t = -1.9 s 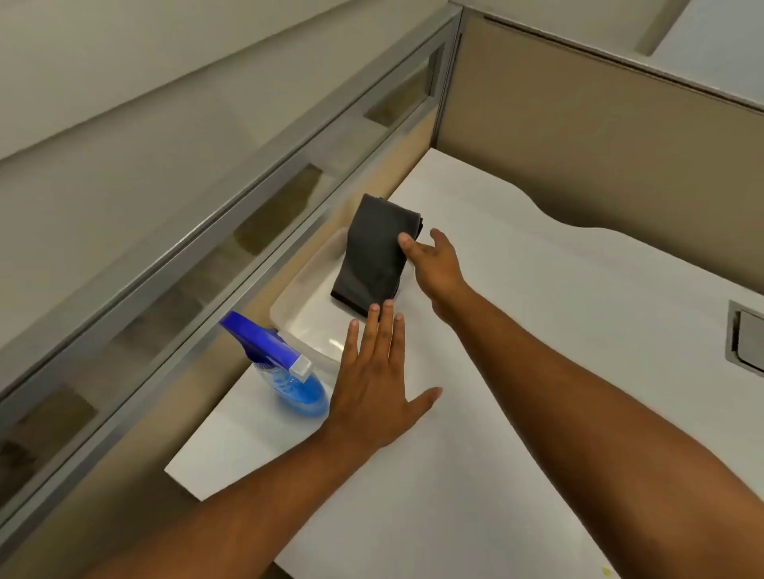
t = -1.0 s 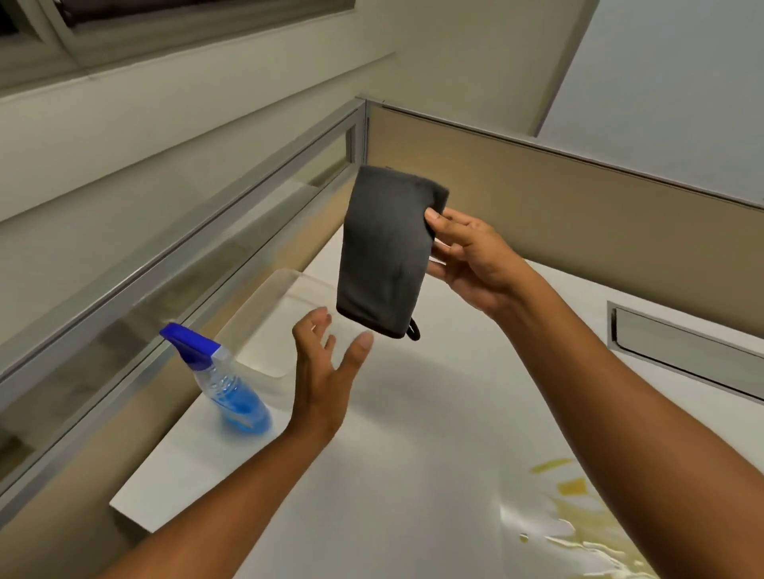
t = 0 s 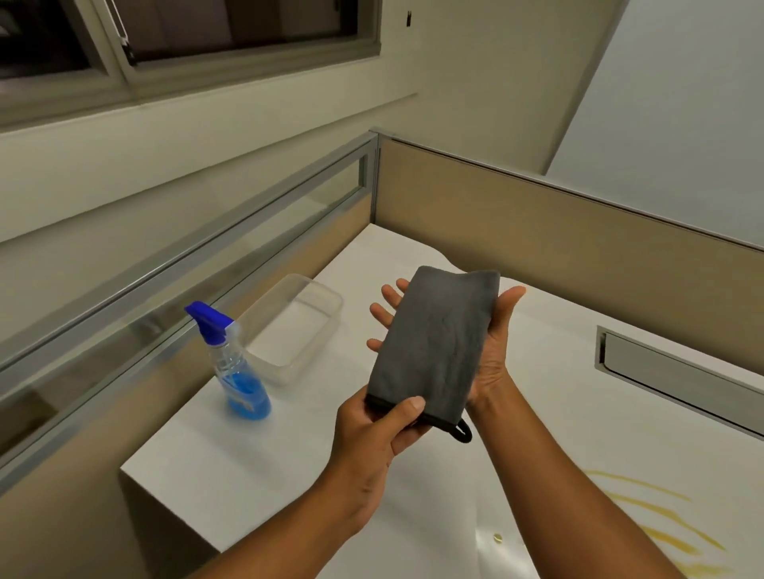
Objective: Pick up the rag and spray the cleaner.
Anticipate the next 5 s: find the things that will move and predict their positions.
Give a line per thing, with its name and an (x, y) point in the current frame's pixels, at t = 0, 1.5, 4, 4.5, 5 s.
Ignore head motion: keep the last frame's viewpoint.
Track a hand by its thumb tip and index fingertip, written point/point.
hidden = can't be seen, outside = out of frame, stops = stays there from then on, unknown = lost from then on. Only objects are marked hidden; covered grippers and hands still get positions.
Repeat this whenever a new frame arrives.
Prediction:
dark gray folded rag: (436, 345) (329, 357) hidden hidden (482, 470)
blue spray cleaner bottle: (233, 365) (222, 379) (223, 384) (225, 377) (239, 393)
left hand: (420, 399)/(409, 376) (245, 342)/(229, 321) (253, 331)/(247, 335) (246, 329)/(248, 324) (274, 452)/(259, 452)
right hand: (493, 283)/(384, 287) (347, 286)/(280, 314) unknown

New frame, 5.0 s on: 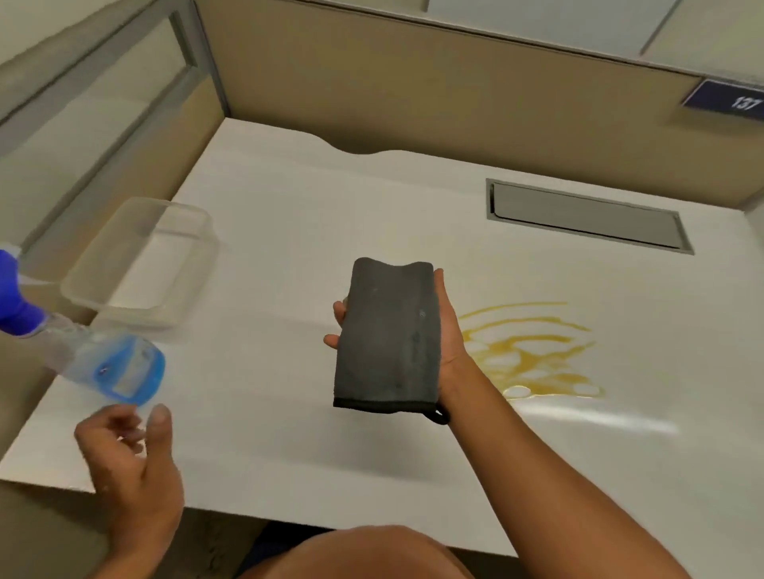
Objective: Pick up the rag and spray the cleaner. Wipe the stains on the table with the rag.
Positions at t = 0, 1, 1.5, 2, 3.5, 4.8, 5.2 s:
dark gray folded rag: (389, 337) (657, 427) (608, 388) (617, 413) (610, 378) (523, 388) (497, 452)
left hand: (154, 396)/(134, 401) (432, 404)/(401, 322) (431, 415)/(401, 322) (432, 413)/(401, 321) (431, 412)/(400, 322) (431, 419)/(400, 322) (424, 420)/(398, 320)
right hand: (436, 267)/(391, 294) (696, 369)/(626, 380) (572, 373)/(591, 354) (586, 408)/(594, 376) (578, 371)/(587, 344) (491, 381)/(508, 353) (465, 458)/(468, 417)

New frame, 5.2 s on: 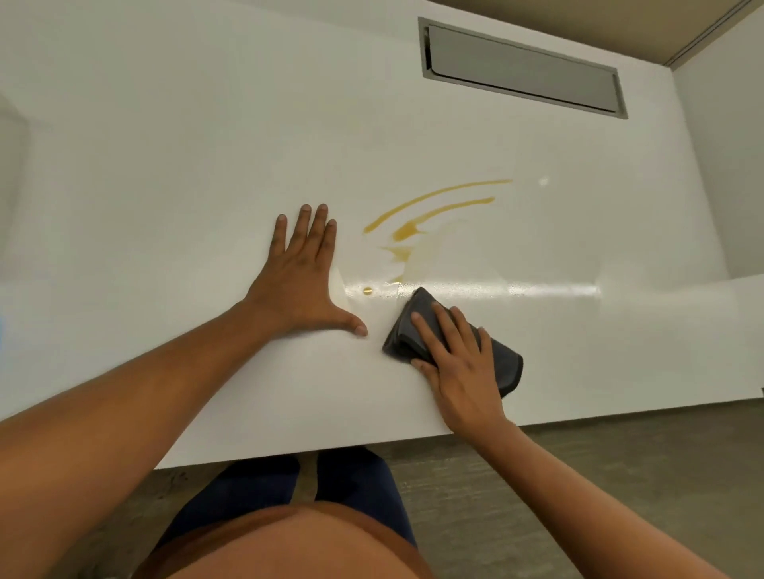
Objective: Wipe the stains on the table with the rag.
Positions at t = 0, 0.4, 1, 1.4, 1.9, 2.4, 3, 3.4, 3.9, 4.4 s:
dark gray folded rag: (451, 345) (424, 273) (437, 240) (496, 333) (444, 324) (476, 252) (523, 283) (468, 276) (536, 196) (516, 290)
left hand: (375, 327)/(330, 216) (374, 328)/(329, 215) (372, 329)/(330, 216) (373, 292)/(329, 219) (365, 278)/(327, 217) (364, 280)/(328, 218) (366, 282)/(328, 219) stops
right hand: (420, 356)/(420, 315) (393, 285)/(382, 249) (411, 238)/(406, 201) (472, 341)/(462, 305) (414, 335)/(404, 296) (447, 252)/(446, 215) (497, 283)/(495, 245) (441, 282)/(435, 244) (513, 183)/(516, 152) (495, 302)/(479, 268)

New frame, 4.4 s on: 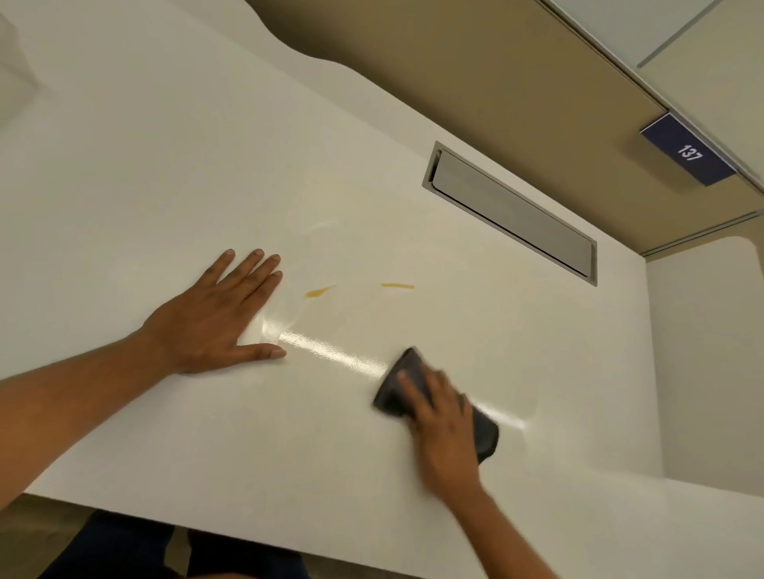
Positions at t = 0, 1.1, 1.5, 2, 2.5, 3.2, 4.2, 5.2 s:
dark gray folded rag: (436, 408) (406, 287) (414, 401) (351, 331) (380, 273) (336, 390) (325, 417) (342, 420)
left hand: (281, 349)/(274, 269) (281, 369)/(277, 269) (282, 360)/(277, 269) (254, 324)/(274, 268) (267, 330)/(274, 270) (281, 343)/(277, 269) (279, 330)/(275, 268) (277, 330)/(273, 269)
right hand: (412, 413)/(406, 372) (379, 285)/(381, 251) (391, 407)/(381, 367) (322, 342)/(309, 304) (352, 267)/(355, 234) (309, 393)/(303, 346) (297, 425)/(287, 378) (311, 411)/(320, 368)

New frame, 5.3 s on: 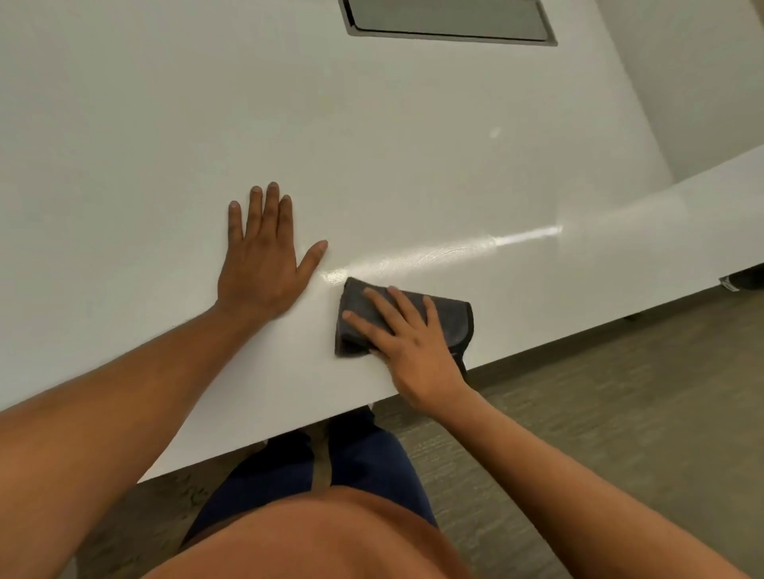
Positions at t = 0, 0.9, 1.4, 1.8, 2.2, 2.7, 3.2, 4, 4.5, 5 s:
dark gray folded rag: (403, 324) (499, 326) (420, 264) (527, 226) (408, 260) (453, 131) (429, 257) (376, 205) (377, 202) (365, 203)
left hand: (320, 240)/(278, 196) (325, 245)/(280, 198) (324, 244)/(280, 196) (323, 243)/(278, 196) (324, 242)/(281, 197) (325, 242)/(281, 197) (327, 244)/(282, 195) (334, 250)/(282, 196) (332, 266)/(268, 219) (287, 244)/(253, 197)
right hand: (380, 344)/(356, 306) (479, 342)/(460, 307) (392, 276)/(377, 240) (504, 224)/(500, 190) (384, 276)/(364, 240) (428, 138)/(418, 104) (411, 282)/(379, 257) (352, 235)/(324, 207) (334, 233)/(341, 231) (349, 154)/(338, 152)

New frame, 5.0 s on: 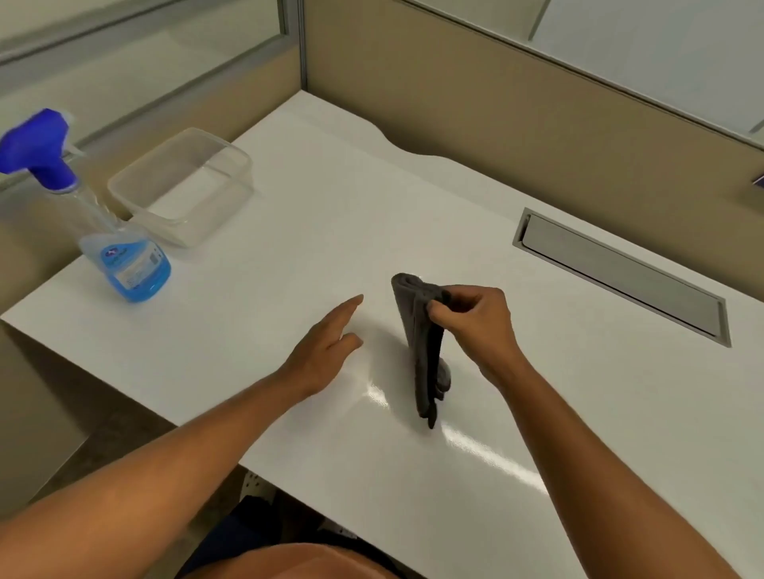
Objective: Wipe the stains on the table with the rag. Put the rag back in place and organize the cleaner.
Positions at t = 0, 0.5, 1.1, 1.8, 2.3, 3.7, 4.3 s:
dark gray folded rag: (423, 344) (329, 273) (224, 119) (174, 100) (187, 115) (61, 28) (61, 28)
blue spray cleaner bottle: (95, 223) (95, 223) (95, 223) (95, 223) (95, 223) (113, 90) (152, 156)
left hand: (357, 335)/(361, 295) (295, 321)/(322, 293) (211, 177)/(197, 159) (175, 166)/(167, 167) (192, 156)/(189, 175) (122, 145)/(75, 103) (160, 188)/(130, 159)
right hand: (431, 306)/(425, 301) (381, 230)/(369, 228) (297, 116)/(288, 103) (228, 99)/(225, 89) (238, 132)/(236, 112) (75, 99)/(112, 79) (129, 154)/(159, 141)

